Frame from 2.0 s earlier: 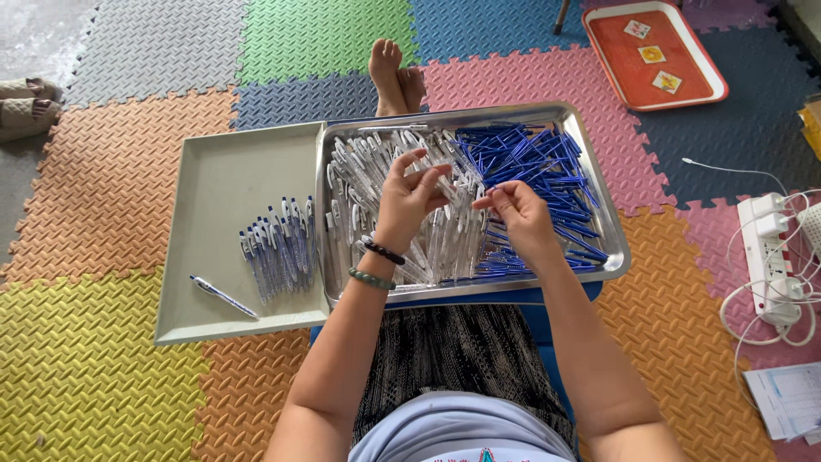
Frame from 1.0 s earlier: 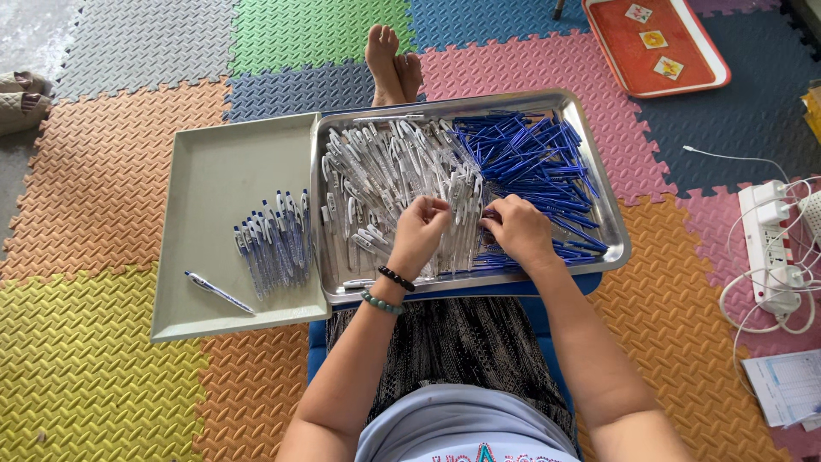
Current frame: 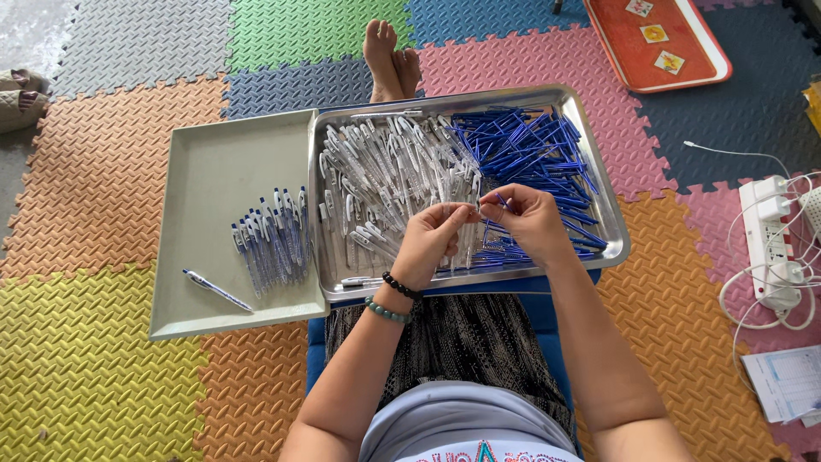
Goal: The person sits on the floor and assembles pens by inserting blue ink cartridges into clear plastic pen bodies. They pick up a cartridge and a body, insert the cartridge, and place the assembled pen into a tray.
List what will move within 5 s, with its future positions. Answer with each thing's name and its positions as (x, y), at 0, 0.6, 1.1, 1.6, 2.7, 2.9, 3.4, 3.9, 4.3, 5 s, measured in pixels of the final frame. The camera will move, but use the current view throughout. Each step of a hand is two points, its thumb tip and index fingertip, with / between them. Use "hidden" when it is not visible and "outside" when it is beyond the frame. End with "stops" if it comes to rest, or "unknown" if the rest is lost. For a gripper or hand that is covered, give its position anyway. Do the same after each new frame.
left hand: (465, 207)/(473, 206) (468, 212)/(468, 209) (460, 206)/(470, 206) (471, 214)/(472, 211) (467, 208)/(468, 204) (452, 202)/(466, 205) (455, 212)/(457, 202) (461, 220)/(461, 218) (454, 212)/(456, 210) (417, 194)/(422, 189)
right hand: (479, 210)/(484, 202) (473, 216)/(474, 212) (478, 214)/(481, 208) (477, 220)/(477, 214) (480, 216)/(484, 203) (479, 212)/(482, 205) (474, 209)/(479, 204) (466, 226)/(462, 224) (475, 224)/(473, 202) (484, 206)/(485, 202)

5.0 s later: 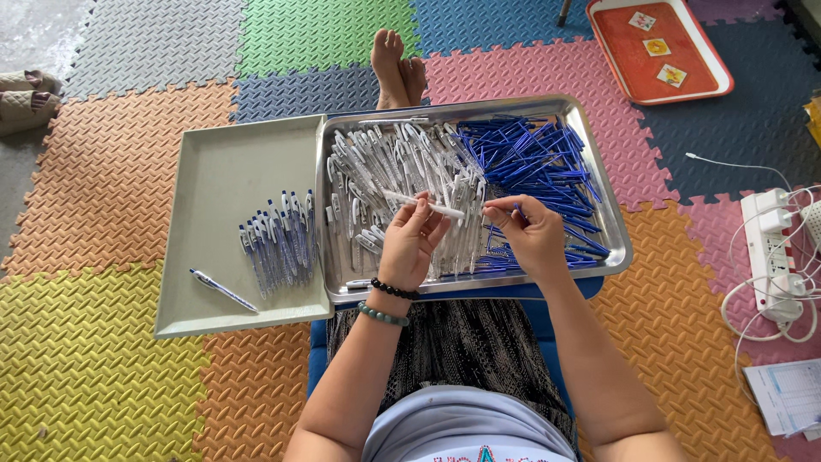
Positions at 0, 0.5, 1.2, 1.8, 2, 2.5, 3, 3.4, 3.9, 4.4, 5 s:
clear pen body with white grip: (425, 205) (430, 208) (432, 209) (448, 211) (465, 205) (478, 209) (480, 209) (466, 213) stops
blue ink cartridge: (520, 214) (512, 215) (511, 212) (514, 202) (531, 188) (528, 173) (526, 159) (537, 140) (514, 141) (490, 168) (480, 169)
left hand: (422, 200)/(428, 195) (425, 206)/(432, 203) (425, 207)/(432, 205) (444, 208)/(442, 207) (441, 216)/(455, 205) (471, 233)/(478, 212) (475, 231)/(484, 211) (462, 233)/(461, 210) stops
right hand: (488, 212)/(490, 208) (483, 210)/(485, 208) (482, 209)/(485, 208) (480, 198)/(483, 185) (496, 180)/(494, 175) (490, 176)/(490, 169) (492, 169)/(495, 162) (519, 150)/(515, 131) (505, 144)/(515, 110) (491, 159)/(488, 132) (473, 175)/(483, 162)

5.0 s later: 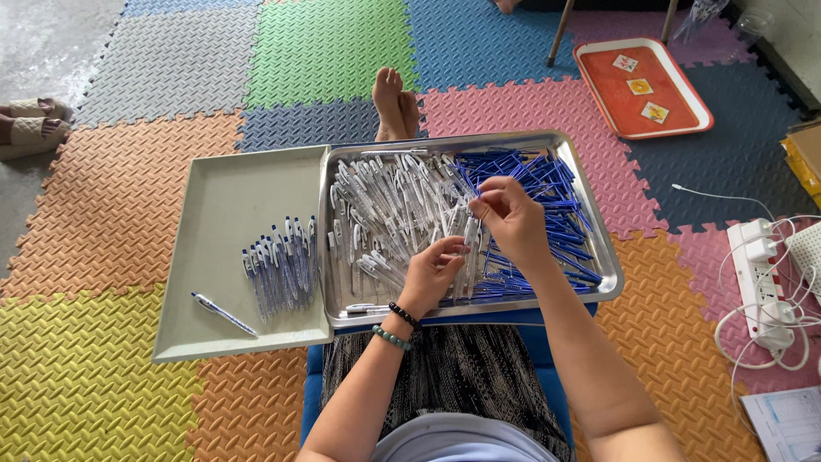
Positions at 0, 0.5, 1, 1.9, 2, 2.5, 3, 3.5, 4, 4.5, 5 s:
clear pen body with white grip: (468, 237) (464, 235) (459, 233) (458, 231) (457, 232) (451, 232) (439, 233) (449, 236) (445, 241) (452, 236) (452, 236)
blue ink cartridge: (477, 196) hidden hidden hidden hidden hidden hidden (494, 227) (468, 245) (470, 238) (477, 230)
left hand: (462, 260)/(464, 238) (460, 257)/(461, 235) (456, 254)/(454, 233) (457, 254)/(455, 233) (457, 254)/(454, 234) (453, 258)/(450, 225) (451, 248)/(447, 225) (458, 246)/(458, 233) (461, 248)/(458, 244) (464, 248)/(464, 244) (455, 243)/(461, 244)
right hand: (471, 202)/(481, 190) (468, 215)/(466, 210) (512, 252)/(509, 242) (513, 253)/(513, 246) (513, 254)/(514, 247) (516, 250)/(512, 239) (511, 242)/(509, 229) (493, 236)/(490, 224) (474, 253)/(471, 244) (472, 238)/(472, 231) (475, 229)/(475, 221)

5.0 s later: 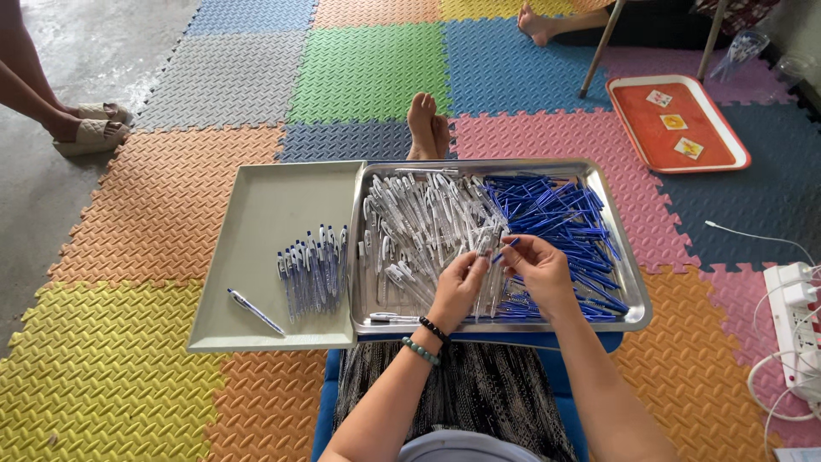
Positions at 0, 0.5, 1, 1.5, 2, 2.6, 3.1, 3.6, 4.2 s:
blue ink cartridge: (505, 249) (519, 224) (505, 232) (501, 235) (494, 237) (494, 236) (490, 238) (493, 237) (489, 247)
right hand: (503, 248)/(503, 240) (520, 222)/(528, 205) (504, 231)/(512, 211) (504, 231)/(505, 215) (500, 228)/(494, 216) (501, 227)/(494, 219) (494, 229)/(488, 218) (498, 228)/(489, 216) (497, 229)/(493, 229)

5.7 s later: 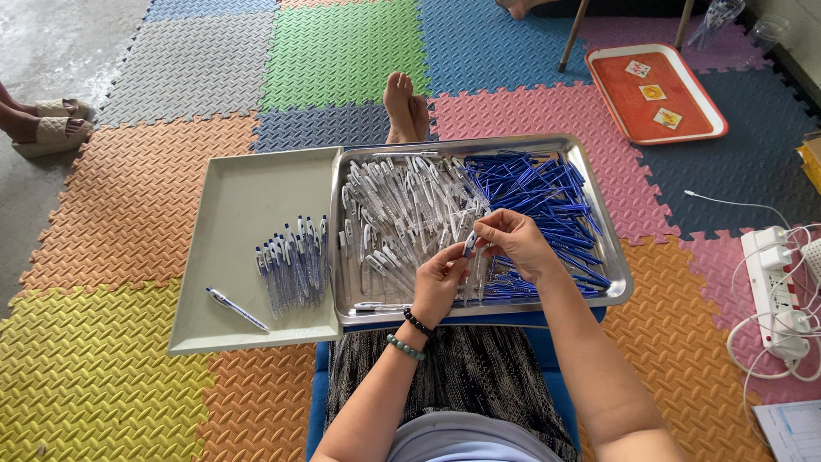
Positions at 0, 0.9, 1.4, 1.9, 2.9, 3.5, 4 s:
clear pen body with white grip: (468, 246) (470, 248) (468, 245) (468, 246) (312, 219) (311, 238) (311, 238)
blue ink cartridge: (470, 243) (471, 244) (469, 243) (469, 243) (312, 216) (311, 235) (311, 235)
left hand: (465, 259)/(468, 245) (465, 260)/(468, 246) (464, 260)/(467, 244) (463, 260)/(467, 244) (320, 224)/(312, 208) (407, 229)/(405, 220) (445, 257)/(437, 248)
right hand: (474, 226)/(479, 226) (474, 224)/(485, 229) (475, 221)/(484, 226) (476, 224)/(474, 224) (523, 241)/(524, 240) (517, 247)/(516, 246) (511, 253)/(512, 251)

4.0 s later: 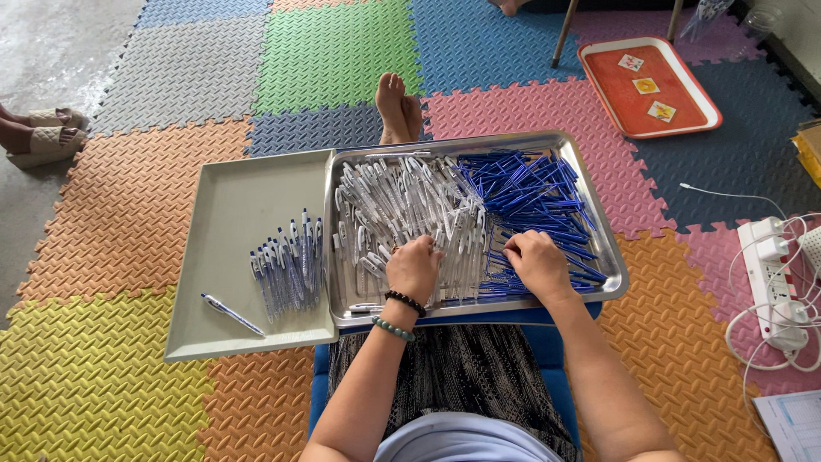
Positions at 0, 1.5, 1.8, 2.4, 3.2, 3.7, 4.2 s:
blue ink cartridge: hidden hidden hidden hidden hidden (503, 230) (511, 200)
left hand: (441, 258)/(433, 249) (455, 258)/(457, 242) (456, 258)/(458, 241) (459, 258)/(462, 241) (453, 254)/(457, 239) stops
right hand: (507, 252)/(508, 250) (469, 224)/(474, 214) (470, 229)/(471, 224) (474, 235)/(470, 230) (494, 246)/(499, 221) (501, 243)/(498, 203) (514, 189)/(533, 164)

